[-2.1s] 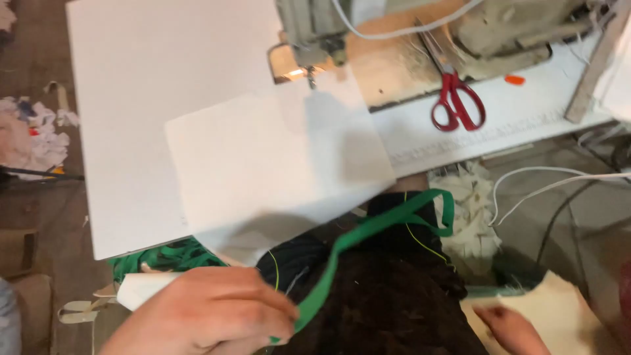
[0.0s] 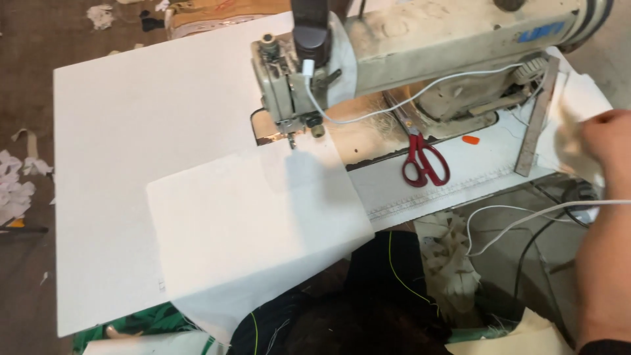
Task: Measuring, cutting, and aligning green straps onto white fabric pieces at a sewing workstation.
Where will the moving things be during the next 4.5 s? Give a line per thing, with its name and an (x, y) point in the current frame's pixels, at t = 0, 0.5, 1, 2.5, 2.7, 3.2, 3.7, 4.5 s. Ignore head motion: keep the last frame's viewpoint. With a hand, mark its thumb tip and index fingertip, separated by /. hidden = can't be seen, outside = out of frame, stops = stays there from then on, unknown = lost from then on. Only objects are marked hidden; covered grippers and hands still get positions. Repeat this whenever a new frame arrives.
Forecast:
small white fabric piece: (577, 123) (455, 181) (256, 197) (289, 222) (290, 227) (296, 228) (316, 226) (323, 213)
right hand: (591, 124)/(588, 123) (469, 161)/(454, 174) (494, 297)/(458, 267) (376, 157)/(381, 142) (410, 150)/(420, 132) (362, 202)/(367, 158) (361, 194)/(357, 196) (333, 206)/(340, 179)

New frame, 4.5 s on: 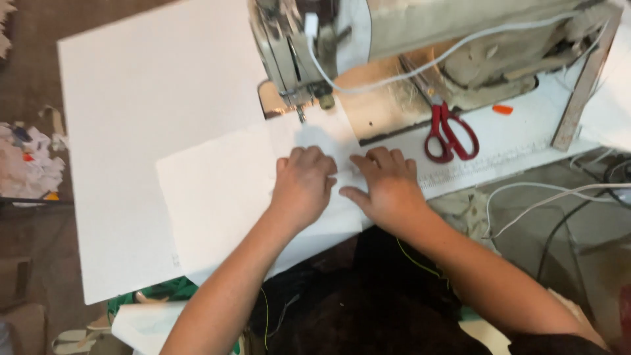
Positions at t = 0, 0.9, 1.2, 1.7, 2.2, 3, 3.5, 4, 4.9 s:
small white fabric piece: (337, 197) (311, 224) (315, 220) (314, 217) (303, 209) (333, 224) (336, 223) (341, 231) (286, 298)
orange tailor's chalk: (503, 109) (503, 109) (503, 109) (503, 109) (503, 109) (506, 109) (348, 185) (400, 128) (518, 102)
left hand: (330, 182)/(331, 173) (315, 200)/(308, 188) (316, 200)/(313, 190) (288, 191)/(286, 186) (282, 187)/(266, 166) (334, 182)/(336, 185) (341, 181)/(345, 180) (353, 196)/(353, 186) (256, 315)/(253, 307)
right hand: (348, 190)/(356, 162) (327, 198)/(327, 206) (334, 198)/(329, 198) (357, 199)/(353, 187) (330, 182)/(329, 179) (504, 110)/(509, 112) (356, 187)/(352, 180) (407, 131)/(403, 126) (298, 324)/(305, 317)

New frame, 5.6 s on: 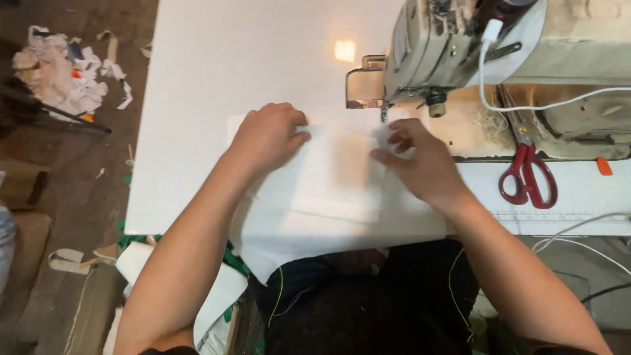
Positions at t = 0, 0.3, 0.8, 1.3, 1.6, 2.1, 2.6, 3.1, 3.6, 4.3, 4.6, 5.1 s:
large white fabric panel: (330, 197) (340, 202) (345, 196) (337, 190) (340, 192) (336, 192) (326, 185) (325, 183) (328, 183) (336, 184) (334, 184) (331, 183)
small white fabric piece: (325, 176) (341, 192) (347, 193) (335, 180) (336, 179) (329, 180) (320, 164) (321, 161) (321, 152) (329, 151) (327, 151) (324, 155)
left hand: (303, 137)/(305, 126) (313, 164)/(311, 153) (315, 160)/(310, 151) (292, 146)/(292, 145) (291, 143)/(291, 144) (381, 176)/(381, 156) (379, 179)/(380, 138) (380, 176)/(383, 135) (383, 164)/(378, 123) (275, 123)/(272, 117) (260, 120)/(260, 111) (284, 294)/(290, 283)
right hand: (375, 154)/(392, 128) (384, 178)/(390, 156) (405, 153)/(409, 154) (387, 141)/(395, 140) (389, 138)/(396, 139) (389, 140)/(408, 134) (387, 159)/(399, 118) (387, 157)/(388, 130) (388, 150)/(385, 123) (377, 173)/(377, 148) (378, 173)/(378, 148) (405, 217)/(395, 201)

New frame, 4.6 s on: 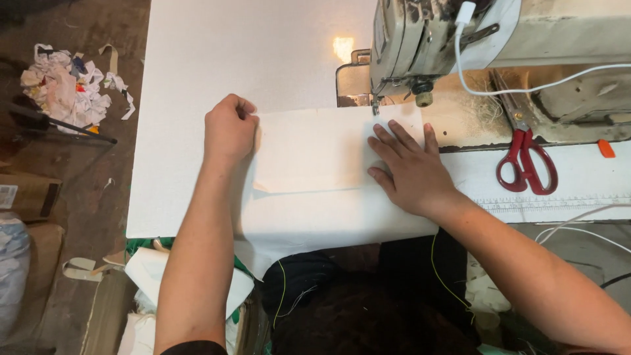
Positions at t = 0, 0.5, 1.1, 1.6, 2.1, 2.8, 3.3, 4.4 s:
green strap: hidden hidden outside (265, 323) (308, 290) (374, 199) (374, 191) (374, 186)
large white fabric panel: (330, 182) (324, 181) (324, 181) (324, 181) (324, 181) (324, 181) (324, 181) (311, 178)
small white fabric piece: (320, 150) (315, 153) (315, 153) (315, 153) (315, 153) (315, 153) (315, 153) (304, 153)
left hand: (252, 122)/(252, 113) (280, 294)/(288, 283) (274, 281)/(260, 281) outside/(136, 349) (279, 294)/(273, 284) (323, 136)/(324, 121) (360, 101)/(360, 100) (368, 118)/(363, 106)
right hand: (372, 169)/(371, 144) (397, 212)/(387, 196) (318, 313)/(309, 301) (393, 289)/(402, 291) (377, 306)/(379, 299) (377, 193)/(371, 191) (379, 163)/(382, 167) (378, 190)/(371, 178)

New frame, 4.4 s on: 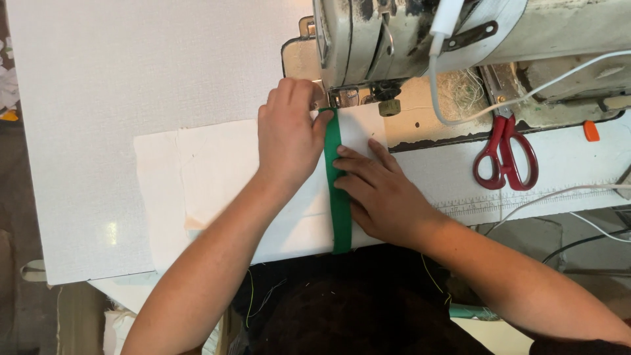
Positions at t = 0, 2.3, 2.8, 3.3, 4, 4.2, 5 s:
green strap: (339, 197) (340, 195) (340, 195) (340, 192) (330, 229) (354, 236) (348, 211)
large white fabric panel: (266, 192) (268, 184) (268, 185) (268, 180) stops
small white fabric piece: (251, 170) (250, 155) (251, 152) (252, 143) stops
left hand: (327, 113)/(319, 99) (338, 162)/(330, 119) (341, 159)/(327, 115) (360, 266)/(351, 260) (328, 318)/(310, 340) (368, 317)/(363, 326) (339, 177)/(331, 145)

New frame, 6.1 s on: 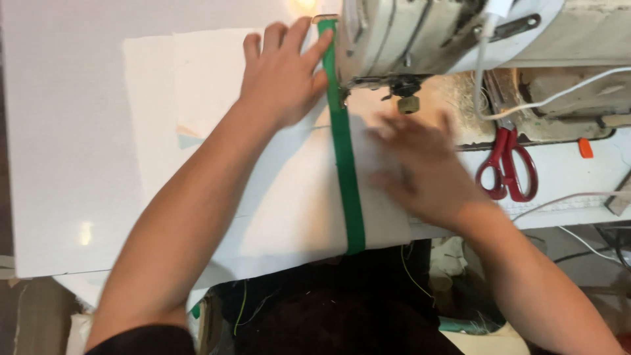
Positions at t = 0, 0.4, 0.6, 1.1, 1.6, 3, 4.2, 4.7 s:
green strap: (347, 177) (347, 178) (346, 163) (346, 163) (346, 163) (368, 184) (341, 142) (336, 117)
large white fabric panel: (271, 153) (278, 165) (275, 156) (275, 156) (275, 156) (275, 156) (267, 140) (271, 104)
small white fabric piece: (246, 81) (255, 91) (255, 85) (255, 85) (255, 85) (255, 85) (249, 61) (242, 27)
red-handled scissors: (506, 136) (507, 142) (509, 141) (413, 103) (473, 111) (510, 117) stops
left hand: (319, 71)/(322, 35) (333, 32)/(335, 34) (339, 25)/(334, 16) outside unknown
right hand: (389, 175)/(384, 132) (498, 185)/(526, 157) (500, 173)/(509, 169) (406, 128)/(424, 146) (454, 136)/(473, 133) (418, 226)/(392, 220) (350, 221)/(351, 185) (349, 189)/(347, 147)

